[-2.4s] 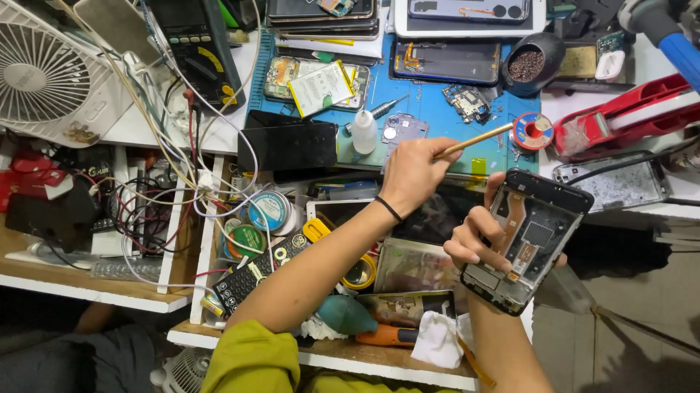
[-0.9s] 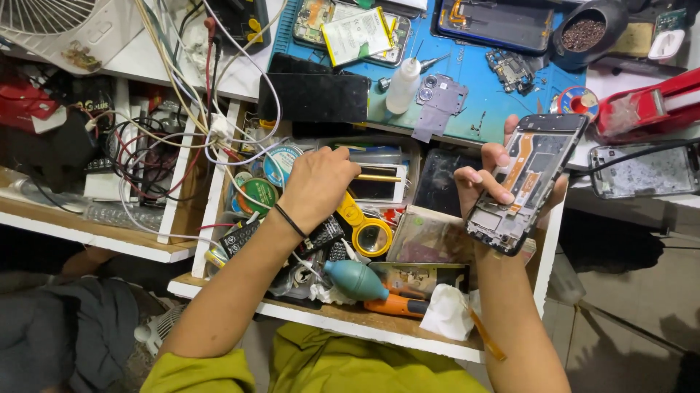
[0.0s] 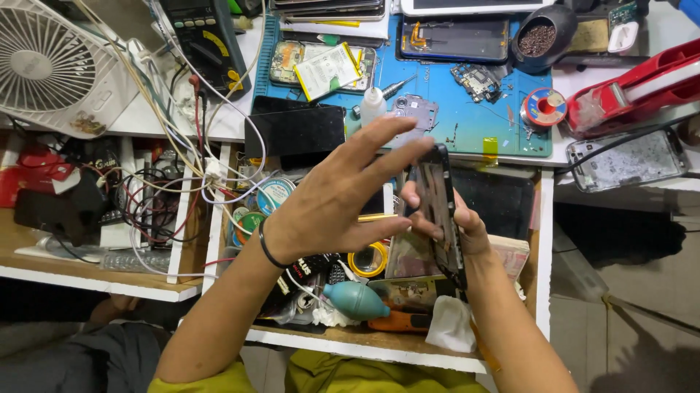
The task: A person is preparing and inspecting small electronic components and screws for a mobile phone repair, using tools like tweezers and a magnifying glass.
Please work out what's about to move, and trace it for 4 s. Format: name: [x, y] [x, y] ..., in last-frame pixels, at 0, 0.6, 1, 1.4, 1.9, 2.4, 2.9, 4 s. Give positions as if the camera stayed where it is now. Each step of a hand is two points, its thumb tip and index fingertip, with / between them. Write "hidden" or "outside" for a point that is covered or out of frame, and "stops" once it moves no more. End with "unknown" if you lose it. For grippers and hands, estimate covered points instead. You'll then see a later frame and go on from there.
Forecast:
black phone frame with screen: [442, 218] [394, 249] [394, 262] [398, 269] [396, 218] [415, 206] [407, 200] [456, 80]
left hand: [415, 222]/[427, 144] [374, 277]/[386, 146] [376, 286]/[401, 169] [366, 287]/[391, 157] [352, 247]/[348, 145] [366, 221]/[386, 192] [372, 227]/[390, 223] [368, 144]/[366, 115]
right hand: [456, 212]/[416, 182] [389, 278]/[384, 173] [386, 282]/[383, 185] [452, 187]/[374, 184] [434, 211]/[402, 184] [405, 220]/[397, 203] [402, 211]/[400, 197] [488, 177]/[459, 167]

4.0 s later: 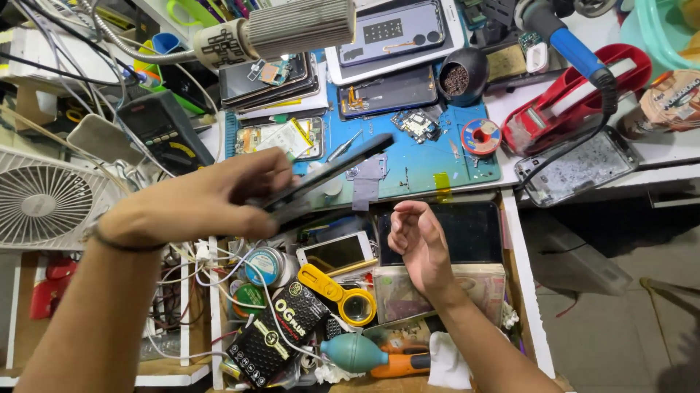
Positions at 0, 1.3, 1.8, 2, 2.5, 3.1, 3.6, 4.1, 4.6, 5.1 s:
black phone frame with screen: [319, 178] [404, 23] [408, 24] [408, 24] [409, 24] [405, 26] [370, 63] [370, 63] [370, 63] hidden
tiny black flex cable component: [406, 178] [406, 178] [406, 178] [406, 178] [406, 178] [406, 178] [406, 178] [410, 180] [399, 207] [386, 237]
left hand: [275, 235]/[272, 208] [370, 69]/[371, 29] [379, 55]/[376, 20] [381, 54]/[377, 19] [380, 59]/[377, 18] [387, 57]/outside [308, 163]/[309, 106] [400, 183]/[401, 178] [411, 166]/[409, 167] [368, 235]/[369, 230]
right hand: [421, 219]/[399, 211] [418, 218]/[397, 217] [418, 217]/[396, 217] [418, 217]/[396, 217] [419, 217]/[397, 217] [419, 219]/[398, 219] [431, 214]/[419, 212] [455, 207]/[450, 199] [451, 207]/[444, 200] [381, 247]/[377, 239]

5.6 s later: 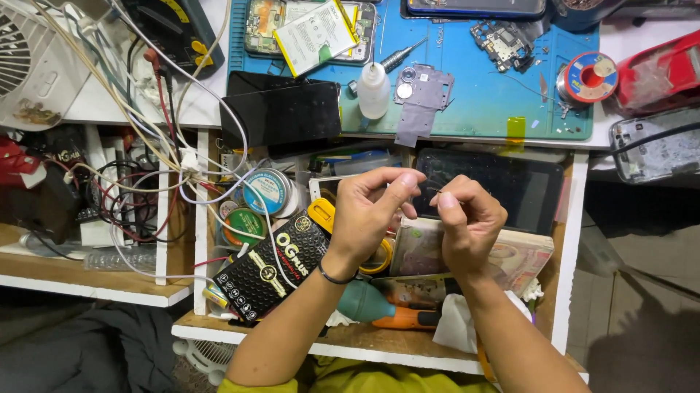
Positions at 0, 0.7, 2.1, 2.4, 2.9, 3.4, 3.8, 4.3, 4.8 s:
tiny black flex cable component: [431, 189] [435, 201] [429, 189] [430, 189] [431, 188] [431, 206] [437, 207] [427, 197] [428, 196]
left hand: [415, 177]/[422, 175] [429, 193]/[430, 191] [414, 178]/[423, 181] [423, 184]/[426, 185] [413, 178]/[420, 183] [423, 205]/[434, 196] [416, 210]/[435, 202] [421, 196]/[426, 197] [415, 191]/[424, 193]
right hand: [444, 193]/[434, 205] [440, 196]/[434, 214] [440, 182]/[436, 194] [438, 184]/[434, 196] [442, 179]/[436, 186] [432, 203]/[440, 200] [434, 202]/[444, 205] [428, 201]/[430, 187] [438, 190]/[435, 193]

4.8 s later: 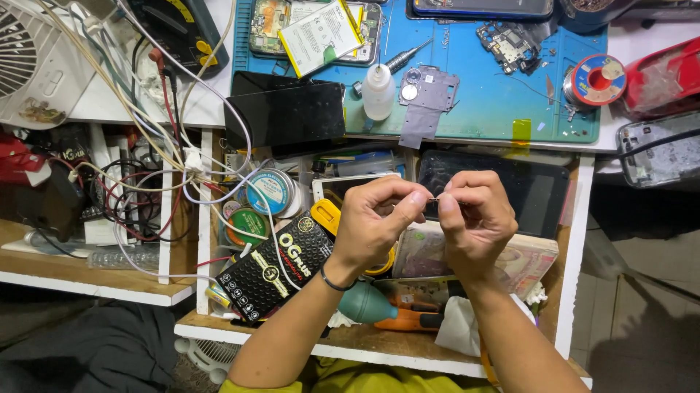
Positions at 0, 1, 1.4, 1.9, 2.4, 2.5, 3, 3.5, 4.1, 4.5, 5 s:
tiny black flex cable component: [433, 199] [427, 195] [432, 193] [430, 195] [422, 198] [423, 199] [427, 198] [431, 198] [420, 192] [432, 189] [455, 175]
yellow magnifying glass: [348, 234] [348, 234] [348, 234] [348, 234] [348, 234] [348, 234] [348, 234] [348, 234] [348, 234] [348, 234] [361, 241]
left hand: [421, 194]/[429, 196] [422, 189]/[428, 199] [412, 184]/[416, 197] [410, 191]/[410, 203] [416, 194]/[415, 205] [417, 193]/[418, 203] [415, 191]/[418, 201] [425, 196]/[426, 199] [414, 192]/[416, 201] [402, 179]/[409, 184] [345, 249]/[363, 237]
right hand: [444, 193]/[441, 196] [436, 192]/[428, 205] [435, 196]/[424, 200] [436, 201]/[420, 212] [432, 197]/[417, 210] [433, 196]/[419, 212] [441, 194]/[426, 213] [441, 197]/[427, 214] [424, 193]/[420, 202] [440, 185]/[429, 195] [471, 172]/[449, 180]

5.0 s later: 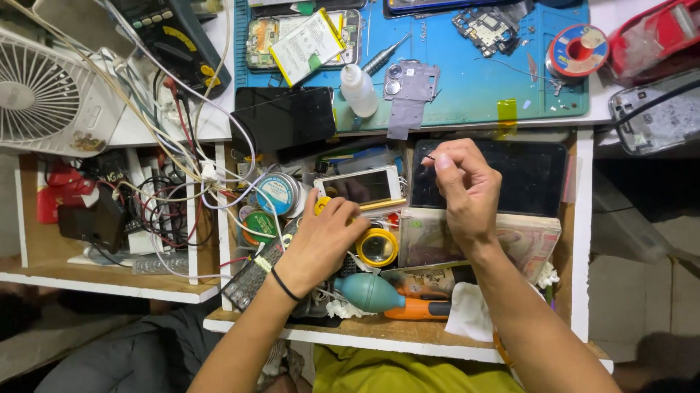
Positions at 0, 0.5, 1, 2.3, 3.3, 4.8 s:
tiny black flex cable component: [429, 157] [430, 157] hidden [428, 151] [437, 169] [438, 167]
yellow magnifying glass: [357, 231] [349, 201] [393, 174] [384, 171] [390, 190] [391, 197]
left hand: [344, 240]/[359, 228] [335, 211]/[345, 189] [393, 188]/[387, 167] [388, 192]/[382, 171] [385, 210]/[374, 187] [384, 216]/[376, 195]
right hand: [442, 153]/[424, 163] [436, 153]/[425, 161] [435, 156]/[436, 156] [431, 155]/[430, 155] [446, 163]/[436, 178] [447, 161]/[436, 177]

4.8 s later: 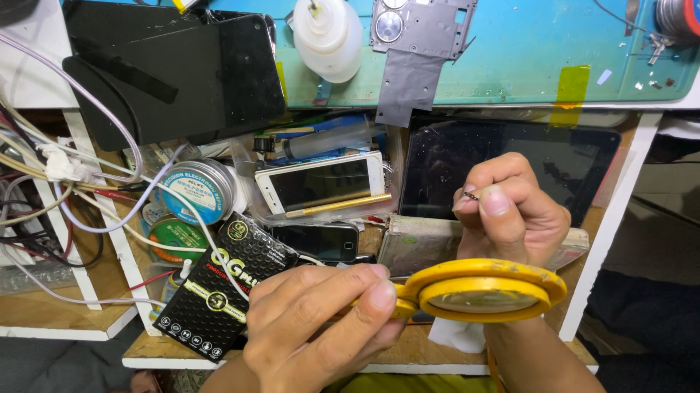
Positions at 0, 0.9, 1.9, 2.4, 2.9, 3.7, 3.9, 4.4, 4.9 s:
tiny black flex cable component: [470, 195] [468, 190] [468, 190] [464, 195] [464, 196] [466, 197] [467, 197] [541, 153] [488, 166]
yellow magnifying glass: [416, 298] [415, 298] [416, 302] [415, 298] [415, 298] [415, 300] [415, 300] [368, 295] [294, 297]
left hand: [397, 315]/[387, 292] [399, 315]/[386, 291] [403, 313]/[387, 297] [399, 315]/[386, 291] [398, 316]/[386, 293] [399, 314]/[387, 296] [398, 314]/[386, 296] [355, 310]/[347, 282] [289, 294]/[285, 260]
right hand: [489, 192]/[465, 209] [488, 186]/[466, 206] [487, 185]/[467, 205] [481, 188]/[468, 206] [481, 194]/[472, 206] [481, 198]/[471, 206] [482, 196]/[475, 205] [553, 167]/[518, 160] [503, 172]/[477, 164]

